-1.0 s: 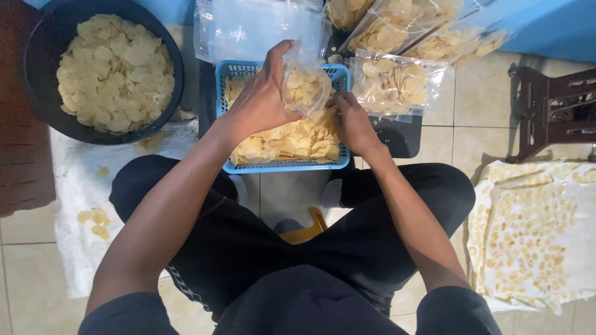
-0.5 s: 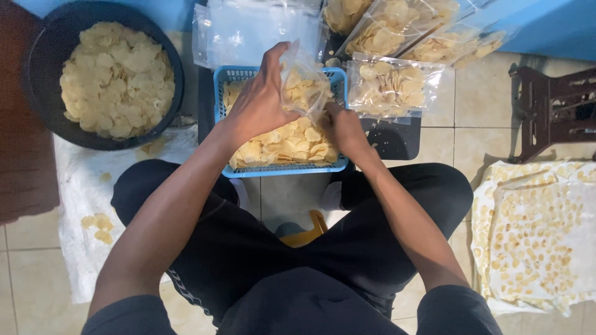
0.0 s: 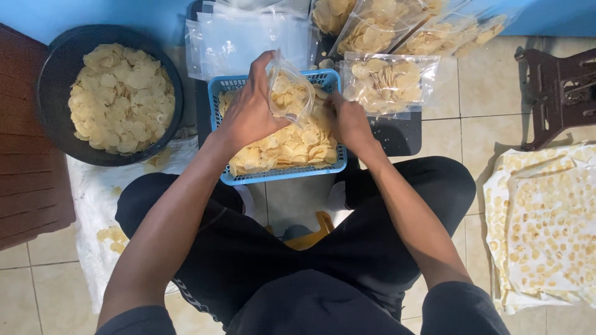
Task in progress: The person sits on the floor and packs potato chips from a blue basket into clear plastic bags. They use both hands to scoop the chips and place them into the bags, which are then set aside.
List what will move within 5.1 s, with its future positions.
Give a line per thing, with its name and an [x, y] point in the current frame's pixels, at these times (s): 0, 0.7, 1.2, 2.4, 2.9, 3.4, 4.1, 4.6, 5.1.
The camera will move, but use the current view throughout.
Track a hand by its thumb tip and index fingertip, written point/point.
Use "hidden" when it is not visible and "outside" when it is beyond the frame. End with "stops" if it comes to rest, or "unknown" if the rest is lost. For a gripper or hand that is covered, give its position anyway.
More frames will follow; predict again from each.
small handful of potato chips: [326, 100] [337, 77] hidden hidden hidden hidden hidden hidden hidden
small handful of potato chips: hidden hidden hidden hidden hidden [318, 103] [322, 95] [294, 88] hidden
right hand: [330, 110]/[327, 107] [353, 74]/[359, 76] [331, 76]/[322, 86] [314, 109]/[316, 106] [324, 114]/[315, 93] [321, 103]/[306, 89] [320, 98]/[324, 90] [298, 93]/[307, 84] [334, 71]/[325, 69]

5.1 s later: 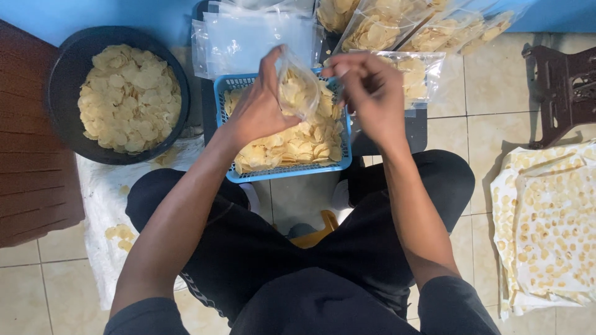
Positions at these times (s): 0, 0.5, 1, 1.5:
clear plastic bag partly filled with chips: [297, 89] [284, 63] [286, 67] [290, 71]
left hand: [307, 120]/[280, 46] [299, 96]/[263, 36] [298, 99]/[263, 37] [298, 105]/[270, 40]
right hand: [339, 66]/[330, 64] [334, 101]/[329, 99] [324, 91]/[325, 92] [316, 114]/[315, 99]

